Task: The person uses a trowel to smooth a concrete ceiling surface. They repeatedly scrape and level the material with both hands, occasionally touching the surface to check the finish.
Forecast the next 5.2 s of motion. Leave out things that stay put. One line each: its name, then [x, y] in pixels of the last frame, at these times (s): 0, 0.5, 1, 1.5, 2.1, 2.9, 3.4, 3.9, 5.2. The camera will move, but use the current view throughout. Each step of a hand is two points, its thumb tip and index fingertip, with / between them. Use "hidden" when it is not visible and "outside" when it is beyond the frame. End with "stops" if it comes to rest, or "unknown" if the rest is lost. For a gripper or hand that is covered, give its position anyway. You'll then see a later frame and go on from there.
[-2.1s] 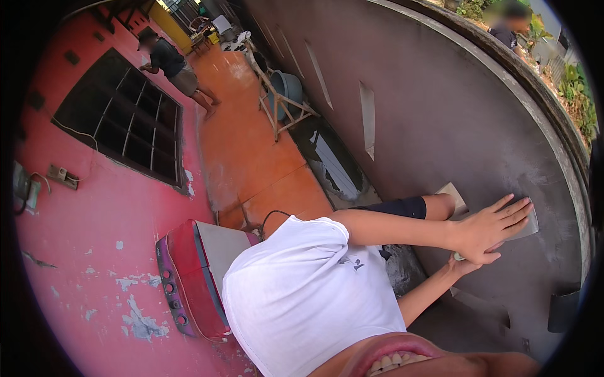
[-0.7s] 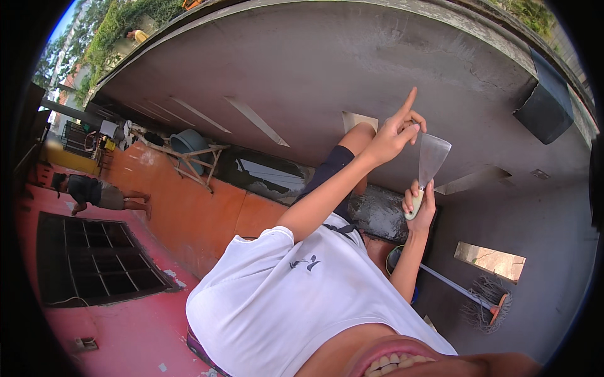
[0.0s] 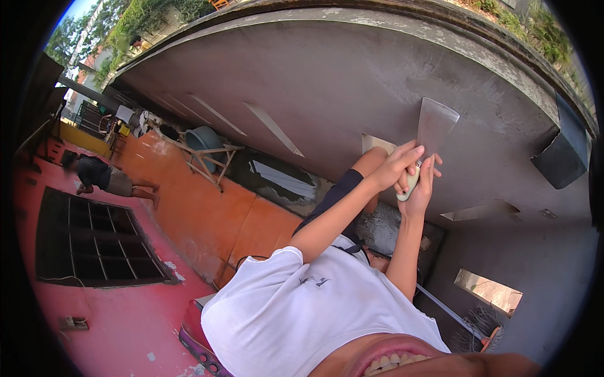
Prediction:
metal scraper trowel with pale handle: [428, 146] [424, 134] [412, 134] [403, 148] [393, 128] [393, 126] [389, 123] [382, 113] [395, 133]
left hand: [421, 141]/[435, 147] [422, 125]/[432, 128] [414, 116]/[425, 125] [403, 135]/[414, 144] [388, 117]/[405, 133] [384, 120]/[400, 149] [379, 113]/[398, 139] [373, 102]/[396, 125] [386, 113]/[408, 125]
right hand: [433, 158]/[424, 141] [430, 149]/[427, 150] [420, 144]/[415, 144] [408, 161]/[405, 161] [398, 145]/[394, 133] [396, 148]/[385, 148] [393, 141]/[381, 143] [387, 132]/[378, 137] [401, 140]/[390, 139]

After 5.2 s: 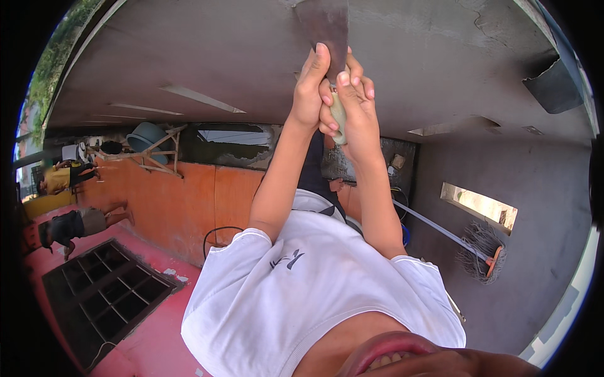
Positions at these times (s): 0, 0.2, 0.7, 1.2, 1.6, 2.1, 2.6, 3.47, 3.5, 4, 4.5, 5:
metal scraper trowel with pale handle: [332, 64] [330, 59] [334, 42] [351, 77] [357, 81] [353, 80] [365, 79] [315, 51] [320, 57] [359, 75] [424, 154] [365, 70]
left hand: [313, 42]/[349, 50] [311, 43]/[345, 51] [312, 28]/[349, 45] [335, 58]/[365, 74] [347, 64]/[372, 78] [346, 64]/[367, 79] [350, 65]/[373, 87] [299, 38]/[340, 68] [304, 42]/[342, 69] [241, 34]/[240, 6] [385, 122]/[404, 108] [346, 48]/[390, 61]
right hand: [343, 72]/[328, 73] [344, 72]/[326, 64] [349, 63]/[341, 52] [359, 86]/[358, 67] [367, 91]/[354, 88] [363, 93]/[355, 73] [369, 97]/[364, 78] [328, 76]/[324, 56] [333, 80]/[329, 60] [369, 93]/[343, 84] [426, 150]/[413, 145] [365, 69]/[369, 67]

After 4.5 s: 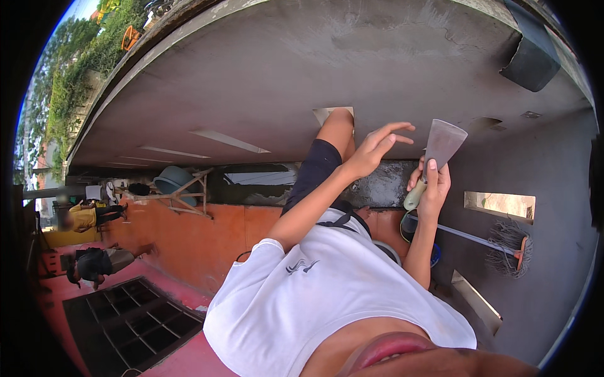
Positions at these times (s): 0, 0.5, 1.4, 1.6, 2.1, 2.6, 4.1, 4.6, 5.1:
metal scraper trowel with pale handle: [432, 162] [370, 99] [364, 98] [357, 97] [354, 99] [338, 87] [316, 85] [315, 83] [390, 193]
left hand: [395, 141]/[409, 125] [352, 83]/[389, 87] [344, 85]/[375, 92] [336, 82]/[370, 85] [332, 85]/[366, 92] [316, 75]/[351, 82] [293, 62]/[330, 66] [282, 60]/[325, 65] [391, 170]/[400, 145]
right hand: [433, 158]/[422, 156] [370, 98]/[373, 96] [357, 101]/[357, 94] [350, 100]/[353, 89] [347, 107]/[352, 92] [331, 98]/[336, 84] [309, 86]/[311, 71] [313, 90]/[306, 77] [397, 189]/[384, 186]

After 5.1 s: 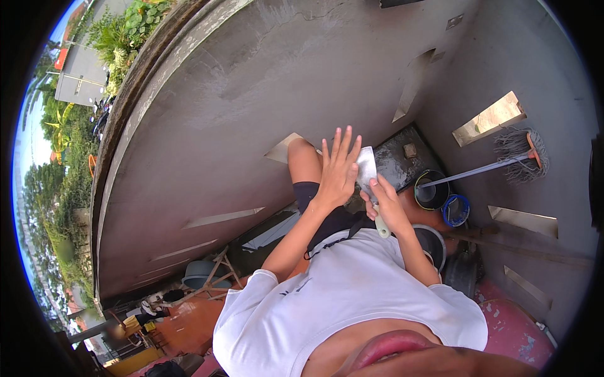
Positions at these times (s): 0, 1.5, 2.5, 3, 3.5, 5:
metal scraper trowel with pale handle: [371, 187] [293, 131] [280, 137] [277, 140] [258, 141] [256, 135]
left hand: [357, 166]/[353, 139] [306, 163]/[333, 162] [291, 170]/[320, 178] [287, 171]/[314, 184] [270, 172]/[302, 185] [263, 165]/[292, 184]
right hand: [374, 179]/[362, 183] [268, 128]/[273, 127] [261, 134]/[270, 144] [254, 133]/[263, 146] [234, 135]/[247, 148] [235, 112]/[239, 128]

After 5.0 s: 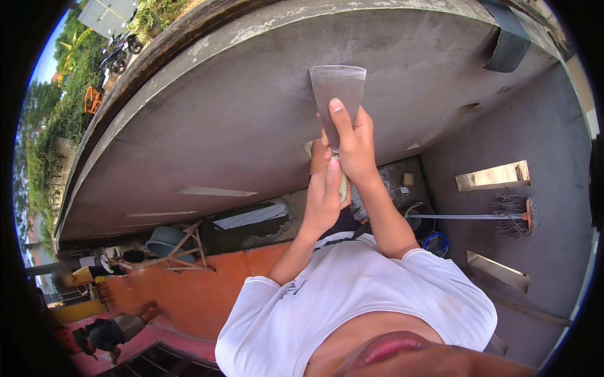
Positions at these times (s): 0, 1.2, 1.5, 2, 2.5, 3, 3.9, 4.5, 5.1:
metal scraper trowel with pale handle: [338, 124] [415, 185] [461, 141] [484, 65] [513, 59] [499, 62] [479, 71] [492, 63] [506, 75]
left hand: [330, 157]/[347, 185] [396, 153]/[398, 147] [512, 45]/[523, 39] [509, 36]/[513, 30] [508, 34]/[513, 28] [507, 33]/[512, 27] [507, 33]/[511, 26] [505, 39]/[512, 28] [504, 38]/[508, 26]
right hand: [337, 93]/[323, 110] [420, 164]/[409, 166] [462, 149]/[457, 133] [474, 72]/[487, 54] [507, 66]/[517, 54] [493, 62]/[502, 53] [473, 73]/[485, 60] [481, 61]/[498, 52] [509, 65]/[520, 62]

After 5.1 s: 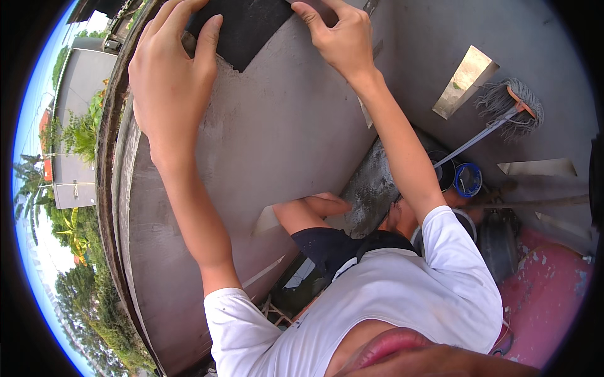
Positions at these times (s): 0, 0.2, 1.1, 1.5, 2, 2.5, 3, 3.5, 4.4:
metal scraper trowel with pale handle: [319, 9] [313, 14] [322, 41] [286, 21] [333, 55] [289, 21] [320, 44] [314, 30] [331, 62]
left hand: [223, 11]/outside [222, 11]/outside [223, 10]/outside [223, 8]/outside [224, 8]/outside [211, 13]/outside [216, 11]/outside [215, 5]/outside [200, 22]/[197, 3]
right hand: outside [303, 5]/outside [308, 51]/[317, 26] [271, 41]/[281, 6] [341, 20]/[297, 33] [277, 4]/[290, 27] [303, 28]/[325, 51] [296, 13]/[324, 40] [312, 52]/[336, 76]

